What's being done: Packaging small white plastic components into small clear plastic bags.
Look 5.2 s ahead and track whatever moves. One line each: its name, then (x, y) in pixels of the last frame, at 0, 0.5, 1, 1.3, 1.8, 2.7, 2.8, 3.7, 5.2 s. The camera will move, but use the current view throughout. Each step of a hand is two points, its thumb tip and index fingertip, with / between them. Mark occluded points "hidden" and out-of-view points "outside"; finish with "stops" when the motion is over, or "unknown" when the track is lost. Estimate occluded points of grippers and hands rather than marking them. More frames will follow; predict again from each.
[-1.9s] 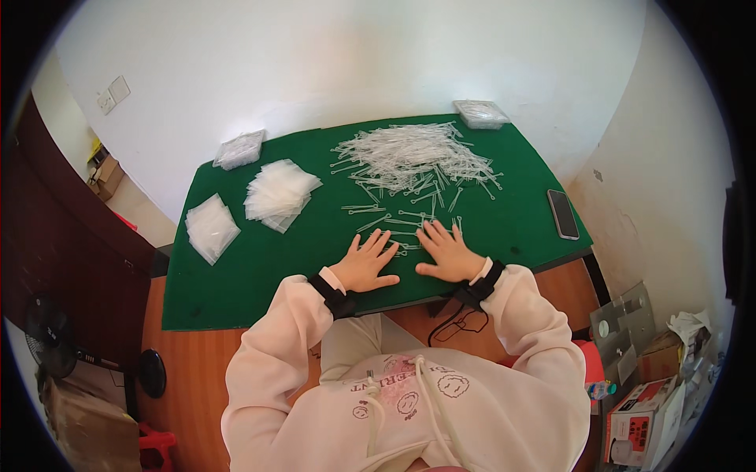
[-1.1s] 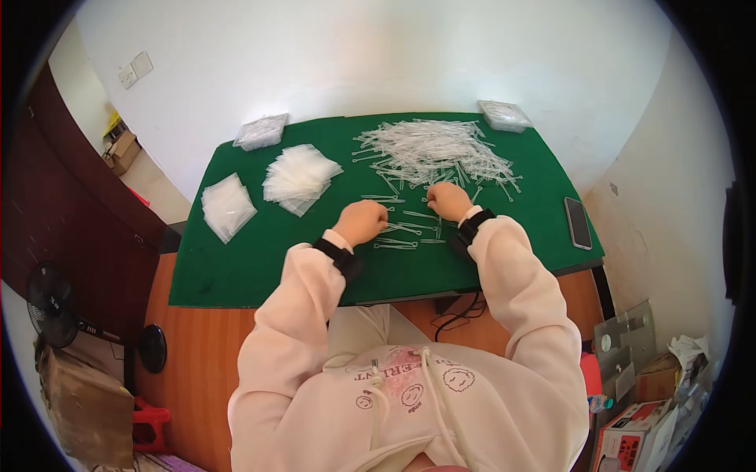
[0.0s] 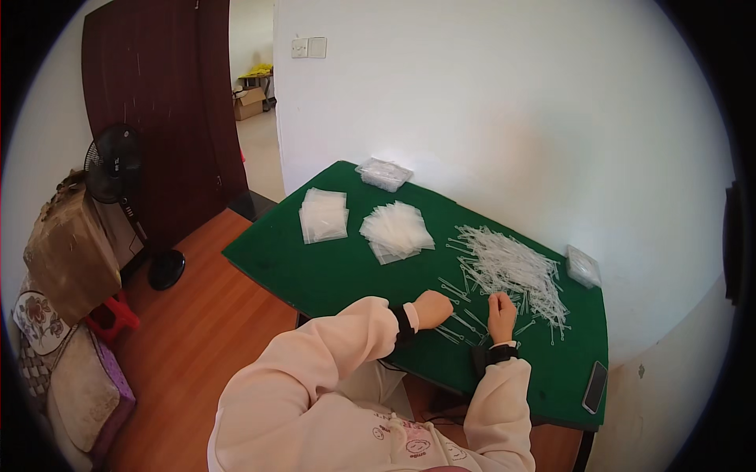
bunch of small white plastic pins: (454, 312) (442, 280) (455, 270) (475, 277) (482, 285) (474, 258) (482, 261) (460, 299) (480, 275)
left hand: (437, 315)/(436, 314) (426, 288)/(426, 292) (427, 278)/(425, 277) (439, 290)/(438, 286) (446, 302)/(445, 298) (441, 261)/(442, 266) (448, 267)/(448, 269) (414, 312)/(417, 311) (437, 288)/(440, 286)
right hand: (493, 296)/(492, 301) (481, 318)/(486, 317) (476, 321)/(480, 320) (481, 317)/(482, 315) (494, 301)/(489, 297) (482, 301)/(477, 302) (482, 303)/(478, 305) (473, 316)/(473, 314) (498, 297)/(493, 294)

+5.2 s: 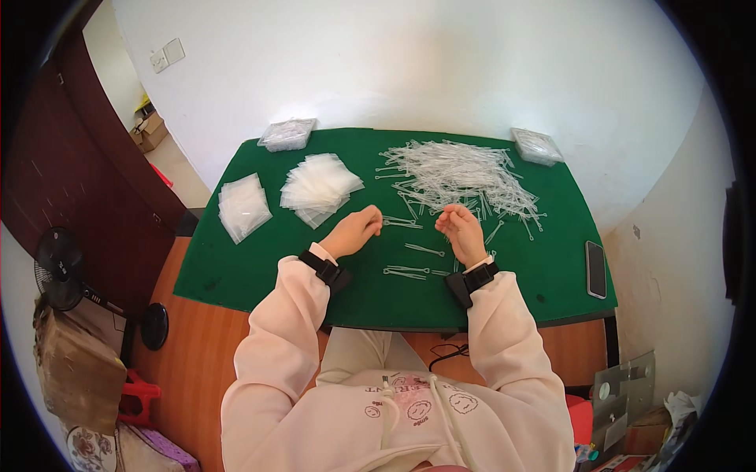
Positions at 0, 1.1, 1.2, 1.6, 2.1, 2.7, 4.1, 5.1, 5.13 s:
bunch of small white plastic pins: (383, 219) (393, 224) (400, 235) (420, 256) (411, 226) (407, 223) (414, 271) (432, 254) (426, 246)
left hand: (380, 228)/(382, 224) (388, 222)/(390, 230) (399, 237)/(398, 240) (414, 270)/(412, 264) (404, 233)/(402, 234) (399, 215)/(408, 226) (405, 277)/(405, 274) (422, 263)/(418, 260) (417, 256)/(414, 254)
right hand: (450, 211)/(443, 209) (433, 224)/(436, 226) (432, 231)/(437, 229) (433, 252)/(435, 246) (430, 226)/(424, 226) (440, 215)/(434, 221) (465, 270)/(468, 269) (464, 223)/(458, 232) (460, 220)/(453, 229)

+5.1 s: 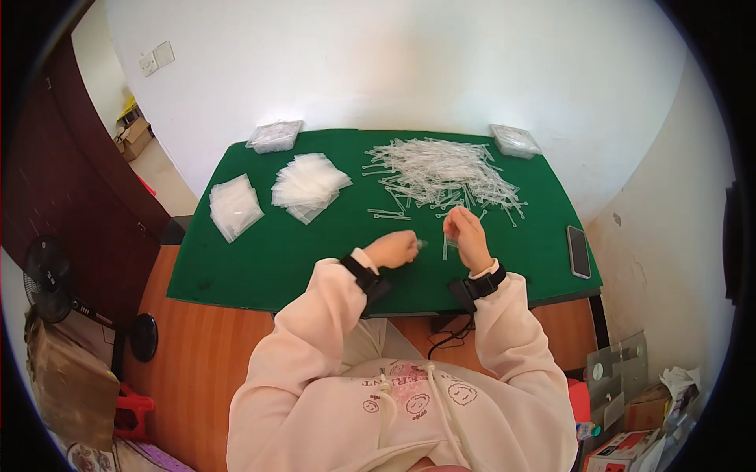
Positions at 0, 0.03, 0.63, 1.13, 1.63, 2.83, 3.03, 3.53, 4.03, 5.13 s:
bunch of small white plastic pins: (421, 244) (414, 236) (345, 215) (354, 228) (351, 214) (348, 222) (345, 226) (341, 234) (351, 223) (360, 220)
small clear zip bag: hidden hidden hidden hidden hidden (319, 172) (317, 174) (310, 185) (316, 229) (322, 246)
left hand: (411, 254)/(407, 252) (406, 247)/(403, 246) (329, 207)/(337, 209) (340, 216)/(343, 211) (338, 211)/(350, 204) (327, 184)/(325, 184) (319, 182)/(318, 185) (300, 194)/(299, 193) (288, 230)/(288, 227) (313, 262)/(327, 224)
right hand: (450, 212)/(445, 221) (445, 209)/(440, 218) (351, 216)/(346, 210) (348, 224)/(340, 214) (347, 222)/(342, 210) (342, 218)/(343, 228) (339, 221)/(345, 232) (332, 234)/(342, 240) (335, 225)/(341, 224) (351, 208)/(354, 222)

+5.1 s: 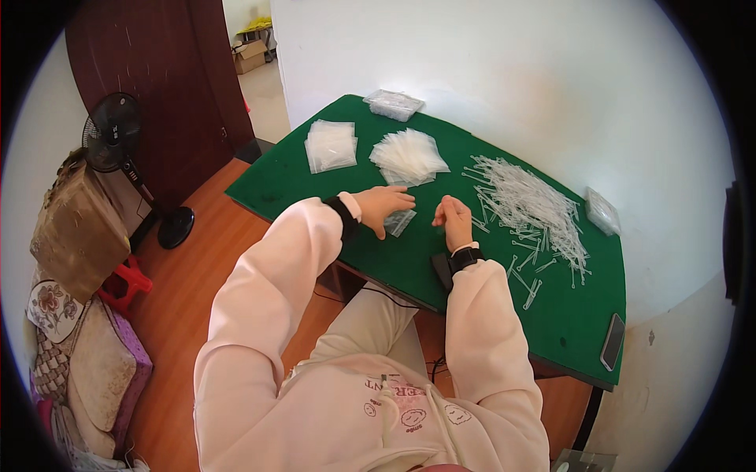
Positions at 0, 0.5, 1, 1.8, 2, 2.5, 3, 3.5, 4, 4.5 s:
bunch of small white plastic pins: (445, 211) (442, 213) (458, 213) (463, 209) (465, 206) (466, 183) (436, 192) (419, 186) (445, 166) (440, 169)
small clear zip bag: (399, 218) (398, 221) (445, 215) (447, 211) (447, 208) (439, 195) (434, 198) (419, 185) (447, 164) (442, 167)
left hand: (384, 229)/(414, 200) (386, 237)/(417, 205) (442, 225)/(467, 186) (449, 221)/(456, 197) (448, 219)/(455, 195) (444, 209)/(447, 182) (444, 209)/(447, 183) (437, 186)/(433, 165) (449, 169)/(454, 143) (446, 179)/(449, 152)
right hand: (443, 197)/(439, 211) (436, 202)/(438, 216) (447, 202)/(448, 202) (448, 204)/(455, 211) (460, 199)/(462, 208) (488, 164)/(471, 177) (439, 175)/(445, 176) (424, 233)/(433, 222) (397, 229)/(403, 229) (375, 238)/(380, 243)

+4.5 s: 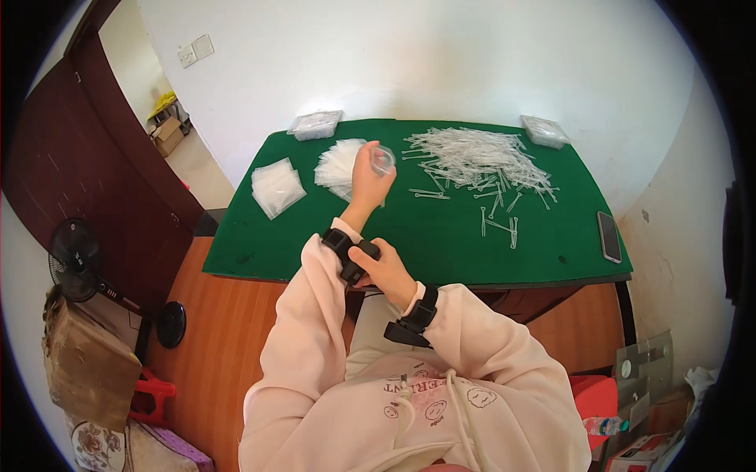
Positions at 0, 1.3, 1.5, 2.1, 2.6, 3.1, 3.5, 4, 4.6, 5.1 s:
bunch of small white plastic pins: (382, 164) (425, 177) (432, 172) (439, 167) (411, 157) (409, 165) (403, 190) (403, 204) (405, 202) (405, 216)
small clear zip bag: (383, 162) (426, 173) (434, 166) (439, 162) (412, 151) (411, 157) (405, 183) (405, 198) (405, 197) (406, 211)
left hand: (391, 170)/(383, 146) (487, 289)/(471, 286) (503, 291)/(485, 291) (518, 371)/(496, 365) (447, 259)/(447, 259) (453, 275)/(452, 273) (410, 227)/(406, 223) (387, 186)/(386, 184) (394, 180)/(403, 182) (397, 185)/(401, 192)
right hand: (353, 250)/(359, 252) (438, 158)/(436, 164) (443, 153)/(441, 158) (455, 147)/(454, 152) (432, 135)/(429, 141) (418, 145)/(419, 150) (420, 164)/(418, 170) (414, 181)/(412, 186) (414, 183)/(413, 187) (412, 187)/(413, 191)

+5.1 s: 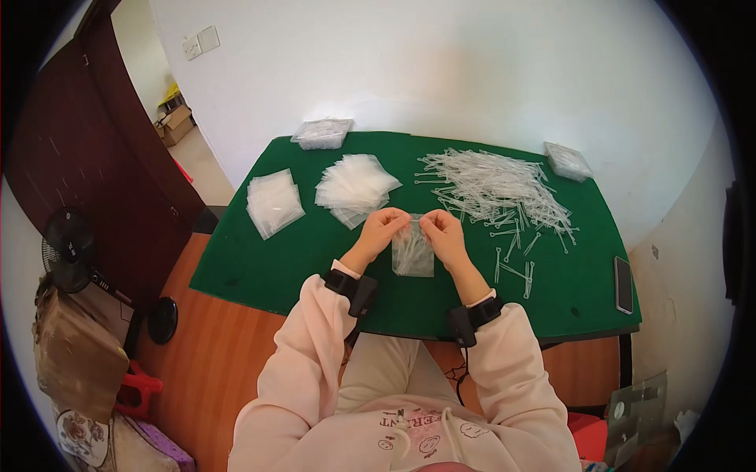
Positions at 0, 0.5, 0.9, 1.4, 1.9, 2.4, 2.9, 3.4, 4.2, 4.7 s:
bunch of small white plastic pins: (411, 251) (412, 268) (418, 259) (416, 267) (412, 253) (416, 263) (411, 268) (414, 256) (410, 263) (405, 271)
small clear zip bag: (412, 245) (414, 262) (419, 251) (418, 262) (413, 247) (417, 258) (410, 263) (414, 250) (409, 258) (404, 267)
left hand: (406, 216)/(409, 223) (407, 232)/(408, 240) (404, 230)/(404, 235) (409, 239)/(406, 236) (396, 224)/(395, 226) (409, 234)/(415, 230) (409, 238)/(406, 246) (402, 228)/(397, 234) (404, 234)/(399, 233) (409, 242)/(405, 238)
right hand: (422, 219)/(423, 223) (413, 229)/(414, 233) (422, 223)/(424, 227) (415, 239)/(417, 239) (431, 220)/(432, 220) (419, 224)/(417, 226) (415, 227)/(415, 233) (425, 222)/(427, 227) (424, 234)/(429, 237) (415, 237)/(418, 238)

